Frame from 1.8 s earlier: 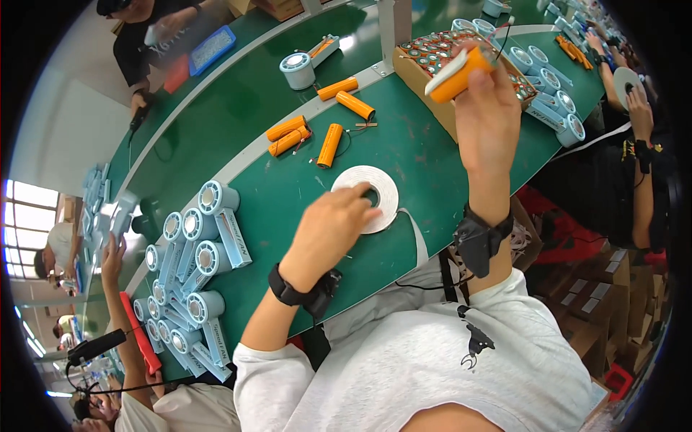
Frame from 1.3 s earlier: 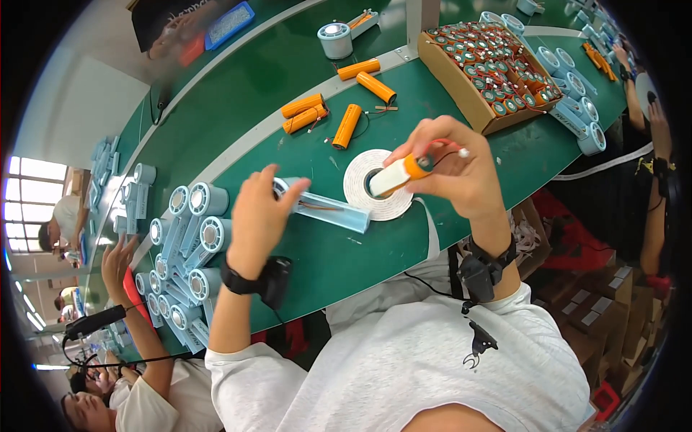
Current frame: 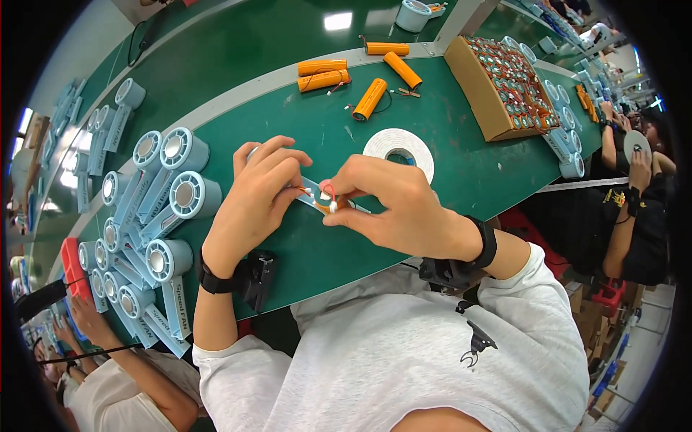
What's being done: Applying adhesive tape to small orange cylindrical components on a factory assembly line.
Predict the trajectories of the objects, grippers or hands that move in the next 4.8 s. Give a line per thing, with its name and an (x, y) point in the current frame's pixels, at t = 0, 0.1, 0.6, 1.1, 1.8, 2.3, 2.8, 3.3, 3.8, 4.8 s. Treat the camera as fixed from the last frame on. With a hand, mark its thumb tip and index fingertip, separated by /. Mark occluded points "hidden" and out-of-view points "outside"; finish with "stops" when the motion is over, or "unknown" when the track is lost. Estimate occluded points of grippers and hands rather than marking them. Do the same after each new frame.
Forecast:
white adhesive tape roll: (398, 160) (398, 160) (398, 160) (398, 160) (398, 160) (398, 160) (359, 151) (296, 114) (273, 114) (335, 169)
orange cylindrical battery: (337, 201) (333, 205) (321, 203) (391, 185) outside outside stops
orange cylindrical battery: (402, 69) (402, 69) (402, 69) (402, 69) (402, 69) (402, 69) (430, 86) (420, 157) (426, 190) (549, 74)
light blue handheld fan housing: (306, 191) (307, 191) (299, 190) (342, 176) outside outside stops
left hand: (295, 190)/(291, 188) (296, 190)/(293, 190) (286, 181)/(278, 177) (276, 190)/(271, 177) (261, 21)/(254, 1) (360, 186)/(375, 138) (353, 200)/(356, 162) (318, 164)/(302, 121) (293, 154)/(273, 116) (348, 210)/(344, 186)
right hand: (332, 218)/(334, 196) (335, 216)/(335, 197) (345, 200)/(315, 183) (317, 200)/(301, 135) (548, 140)/(542, 151) (448, 90)/(445, 87) (425, 93)/(429, 77) (384, 193)/(382, 166) (400, 211)/(396, 195) (557, 77)/(539, 52)

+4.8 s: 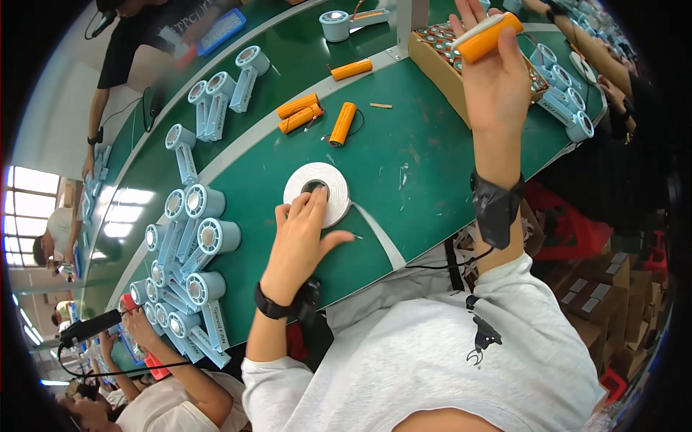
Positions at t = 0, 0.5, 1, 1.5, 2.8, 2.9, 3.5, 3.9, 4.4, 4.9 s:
white adhesive tape roll: (317, 194) (352, 218) (352, 218) (352, 218) (352, 218) (352, 218) (352, 218) (352, 218) (352, 218) (335, 211)
orange cylindrical battery: (489, 37) (388, 132) (376, 152) (403, 153) (445, 183) (446, 184) (433, 189) (426, 184) (239, 71) (260, 60)
orange cylindrical battery: (351, 69) (351, 69) (351, 69) (351, 69) (351, 69) (351, 69) (351, 69) (351, 69) (344, 72) (392, 98)
light blue handheld fan housing: (184, 150) (194, 131) (213, 122) (312, 201) (424, 175) (425, 176) (423, 173) (415, 160) (232, 80) (347, 29)
left hand: (345, 226)/(335, 207) (189, 135)/(173, 108) (209, 115)/(196, 92) (288, 192)/(253, 165) (393, 178)/(396, 177) (393, 177)/(396, 175) (383, 160)/(387, 158) (383, 173)/(399, 149) (235, 95)/(220, 89) (350, 246)/(343, 216)
right hand: (503, 36)/(478, 18) (397, 125)/(390, 97) (372, 162)/(364, 131) (396, 152)/(388, 116) (437, 195)/(436, 180) (437, 195)/(438, 181) (423, 192)/(409, 176) (411, 190)/(402, 167) (343, 78)/(343, 67) (384, 111)/(389, 92)

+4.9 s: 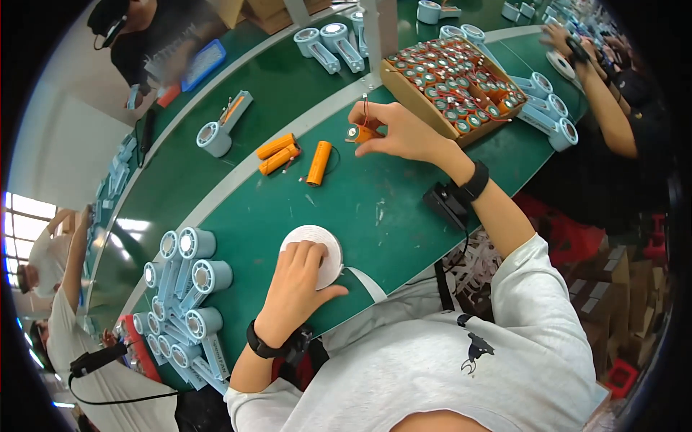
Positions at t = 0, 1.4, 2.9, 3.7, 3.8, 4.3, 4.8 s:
white adhesive tape roll: (311, 256) (275, 220) (363, 197) stops
orange cylindrical battery: (363, 134) (305, 227) (467, 113) (360, 234) (350, 254) (319, 257) (311, 261)
light blue handheld fan housing: (204, 286) (204, 286) (204, 286) (303, 258) (302, 249) (311, 242) (308, 243)
left hand: (333, 282)/(323, 255) (303, 249)/(285, 225) (320, 227)/(331, 190) (294, 255)/(254, 241) (295, 259)/(259, 230) (307, 251)/(311, 241) (308, 247)/(308, 241)
right hand: (356, 149)/(360, 128) (307, 208)/(296, 190) (500, 107)/(483, 71) (401, 202)/(385, 147) (386, 221)/(370, 166) (351, 240)/(333, 216) (350, 250)/(342, 236)

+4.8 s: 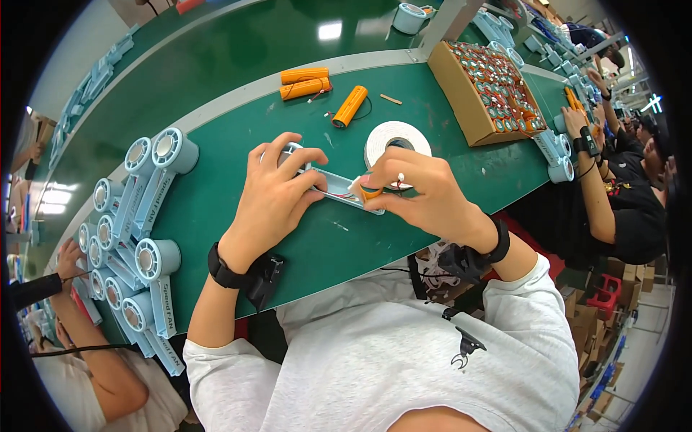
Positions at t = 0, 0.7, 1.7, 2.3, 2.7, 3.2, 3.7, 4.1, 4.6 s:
white adhesive tape roll: (398, 149) (398, 149) (398, 149) (398, 149) (398, 149) (402, 147) (276, 90) (286, 130) (310, 151)
orange cylindrical battery: (370, 192) (345, 194) (385, 197) (383, 188) (235, 50) (355, 22) stops
orange cylindrical battery: (349, 106) (349, 106) (349, 106) (349, 106) (331, 116) (478, 142) (434, 211) (425, 166) (372, 175)
light blue handheld fan housing: (329, 183) (323, 183) (331, 185) (332, 183) (217, 61) (415, 28) stops
left hand: (312, 191)/(317, 183) (309, 185)/(312, 173) (296, 163)/(295, 166) (289, 197)/(303, 141) (192, 90)/(182, 70) (388, 184)/(392, 150) (301, 134)/(295, 92) (297, 170)/(297, 133) (357, 195)/(327, 150)
right hand: (371, 204)/(371, 184) (359, 193)/(347, 180) (352, 192)/(337, 185) (354, 194)/(320, 165) (348, 112)/(320, 105) (447, 152)/(457, 142) (416, 231)/(414, 210) (416, 179)/(407, 139) (380, 158)/(349, 145)

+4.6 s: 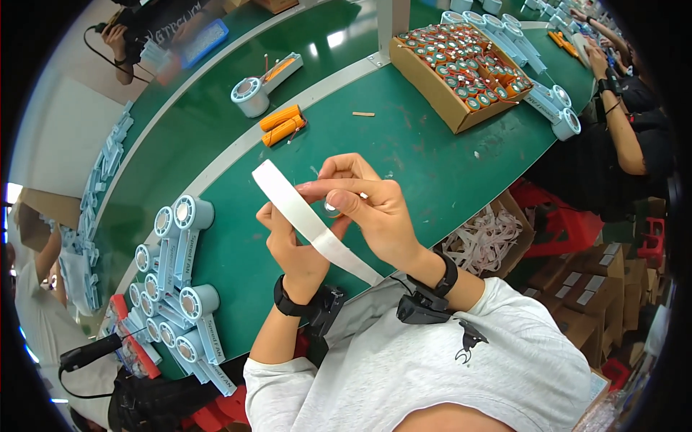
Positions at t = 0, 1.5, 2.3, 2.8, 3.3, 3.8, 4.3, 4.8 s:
white adhesive tape roll: (283, 198) (298, 186) (317, 188) stops
orange cylindrical battery: (334, 205) (332, 145) (413, 117) (339, 226) (230, 276) (258, 266) (261, 259) (239, 191)
light blue handheld fan housing: (189, 230) (189, 230) (238, 238) (275, 244) (268, 241) (252, 252) (240, 259) (220, 201)
left hand: (345, 217)/(304, 188) (323, 217)/(317, 195) (219, 196)/(206, 165) (260, 251)/(233, 237) (278, 245)/(274, 234) (267, 233)/(261, 231) (270, 243)/(256, 216) (211, 223)/(203, 185)
right hand: (332, 191)/(310, 184) (321, 125)/(316, 121) (420, 104)/(417, 77) (359, 208)/(350, 172) (293, 234)/(278, 224) (310, 233)/(296, 232) (312, 231)/(288, 217) (335, 174)/(328, 171)

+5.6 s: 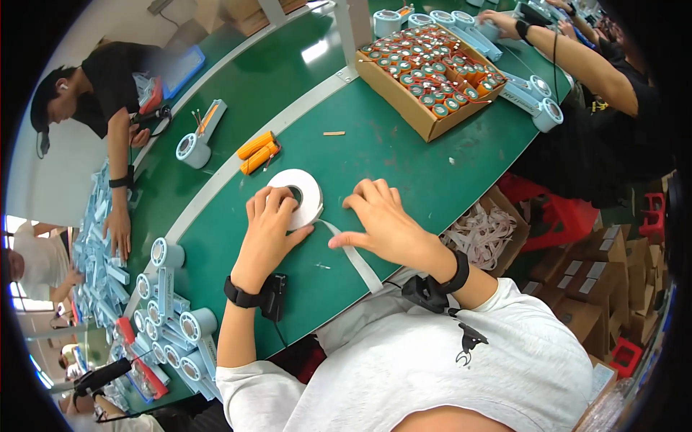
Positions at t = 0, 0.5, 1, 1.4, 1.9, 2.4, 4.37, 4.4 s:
white adhesive tape roll: (294, 198) (205, 202) (188, 218) (213, 214) (223, 216) (235, 218) (275, 214) (275, 214)
orange cylindrical battery: (259, 158) (259, 158) (314, 183) (298, 185) (296, 193) (293, 186) (302, 219) (298, 220)
light blue handheld fan housing: (165, 269) (165, 269) (165, 269) (165, 269) (165, 269) (165, 269) (247, 250) (243, 248)
left hand: (306, 232)/(294, 197) (240, 218)/(209, 199) (222, 228)/(195, 215) (245, 229)/(221, 210) unknown
right hand: (336, 234)/(349, 207) (331, 265)/(330, 263) (323, 181)/(310, 183) (310, 190)/(317, 178) (300, 198)/(276, 178) (283, 188)/(272, 169) (311, 220)/(287, 195) (308, 223)/(283, 198)

